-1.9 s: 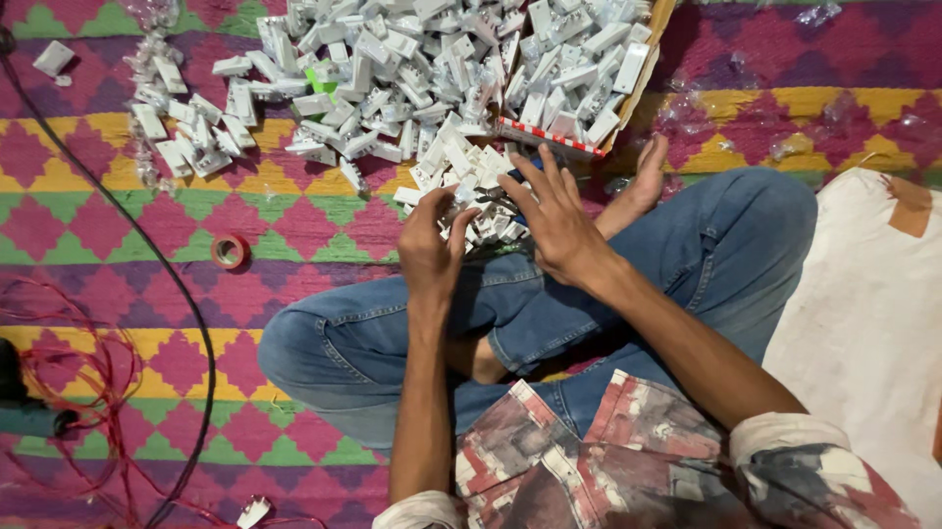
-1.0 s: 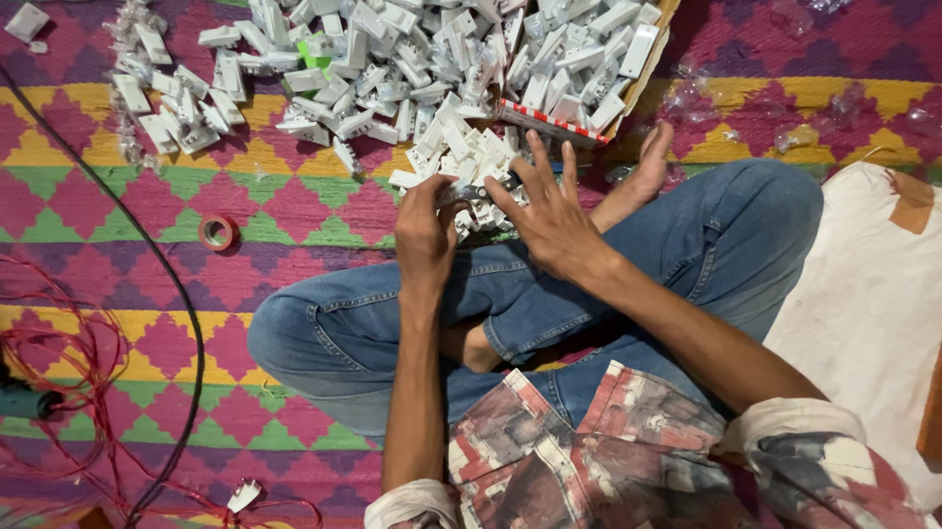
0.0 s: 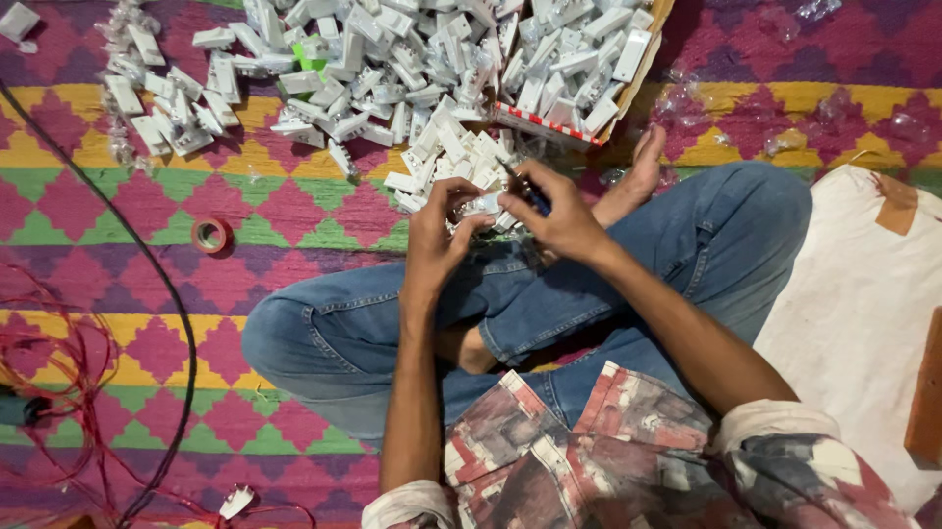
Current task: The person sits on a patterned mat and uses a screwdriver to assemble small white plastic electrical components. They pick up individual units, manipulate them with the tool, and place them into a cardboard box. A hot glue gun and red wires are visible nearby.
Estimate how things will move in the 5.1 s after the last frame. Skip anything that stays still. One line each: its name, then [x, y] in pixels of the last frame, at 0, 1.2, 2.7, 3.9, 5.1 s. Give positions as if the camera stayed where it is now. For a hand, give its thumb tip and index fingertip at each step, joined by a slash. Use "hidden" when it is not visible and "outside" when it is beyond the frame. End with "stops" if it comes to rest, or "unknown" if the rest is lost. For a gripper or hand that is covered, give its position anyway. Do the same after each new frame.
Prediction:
left hand: [482, 214]/[469, 188] [487, 217]/[466, 199] [482, 195]/[496, 196] [495, 200]/[490, 191] [497, 204]/[479, 192]
right hand: [505, 202]/[513, 182] [502, 212]/[502, 201] [507, 196]/[502, 193] [515, 210]/[523, 181] [516, 187]/[521, 179]

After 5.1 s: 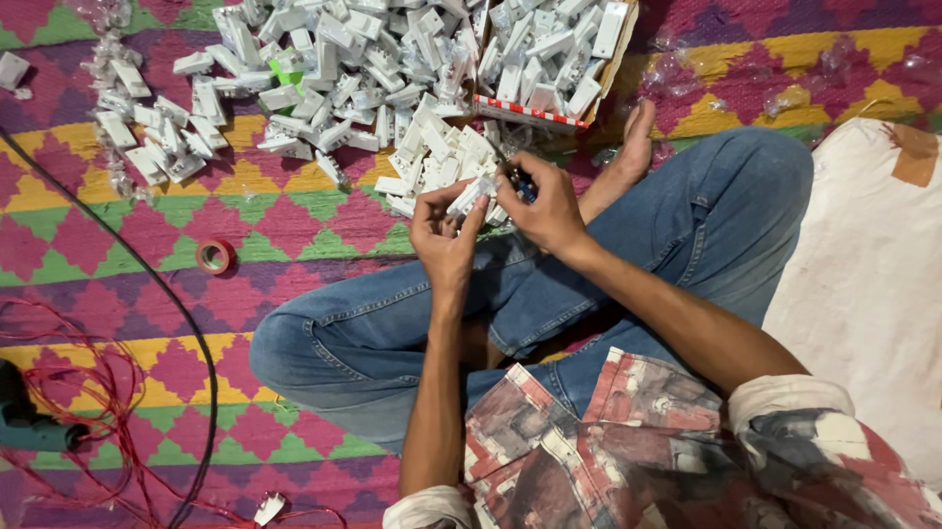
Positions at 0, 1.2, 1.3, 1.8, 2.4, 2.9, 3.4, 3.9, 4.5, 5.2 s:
blue-handled wire cutter: [518, 176] [503, 184] [504, 191] [489, 204] [507, 182] [514, 175] [517, 177] [517, 184] [566, 148] [643, 105]
white plastic switch: [471, 198] [463, 209] [463, 210] [467, 206] [459, 204] [460, 213] [471, 212] [469, 206] [505, 227] [476, 211]
clear plastic wrapper: [477, 193] [467, 206] [467, 207] [469, 205] [463, 204] [464, 212] [485, 209] [494, 205] [530, 179] [684, 38]
left hand: [483, 201]/[463, 191] [482, 202]/[454, 197] [485, 203]/[458, 195] [487, 215]/[471, 191] [484, 209]/[459, 197] [487, 212]/[464, 199] [473, 228]/[468, 196] [479, 213]/[475, 184] [504, 239]/[511, 189] [478, 218]/[474, 174]
right hand: [500, 182]/[504, 173] [484, 202]/[488, 176] [494, 204]/[488, 181] [498, 220]/[497, 194] [487, 198]/[488, 184] [492, 194]/[497, 194] [514, 193]/[505, 172] [519, 196]/[508, 170] [555, 145]/[545, 141] [676, 57]/[653, 53]

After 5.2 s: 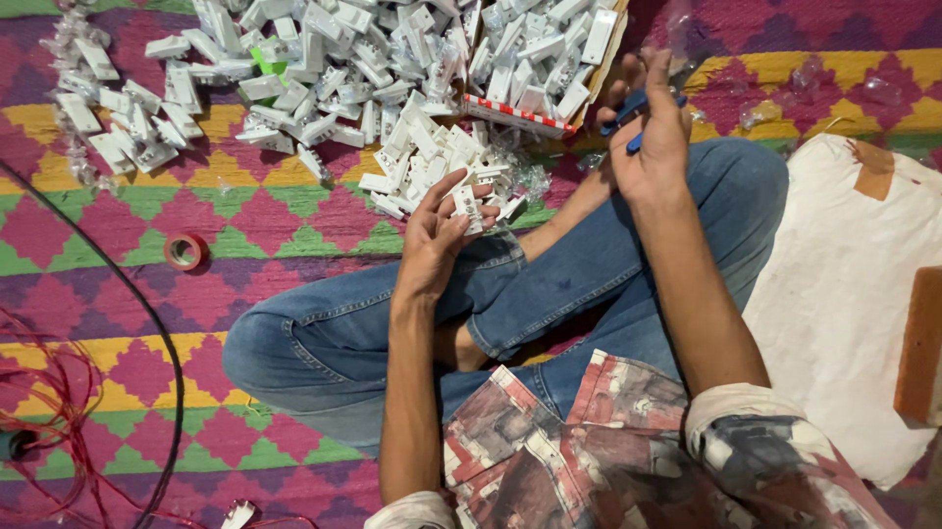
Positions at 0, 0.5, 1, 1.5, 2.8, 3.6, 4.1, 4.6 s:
blue-handled wire cutter: [636, 109] [649, 112] [616, 124] [484, 192] [532, 171] [496, 185] [480, 190] [492, 185]
white plastic switch: [467, 209] [466, 208] [463, 205] [439, 192] [422, 179] hidden hidden hidden
clear plastic wrapper: [679, 44] [665, 64] hidden hidden hidden hidden hidden hidden
white switch in clear wrap: [318, 129] [318, 129] [318, 129] [318, 129] [318, 129] [297, 129] [423, 192] [448, 195]
left hand: [469, 216]/[465, 171] [469, 217]/[466, 174] [467, 214]/[460, 174] [451, 200]/[431, 174] [389, 188]/[380, 181] [342, 148]/[319, 119] [451, 195]/[421, 169] [466, 209]/[441, 172]
right hand: [670, 63]/[647, 57] [656, 79]/[652, 67] [612, 78]/[614, 96] [461, 212]/[465, 189] [514, 180]/[494, 168] [497, 214]/[478, 177] [522, 210]/[485, 151] [520, 185]/[504, 134]

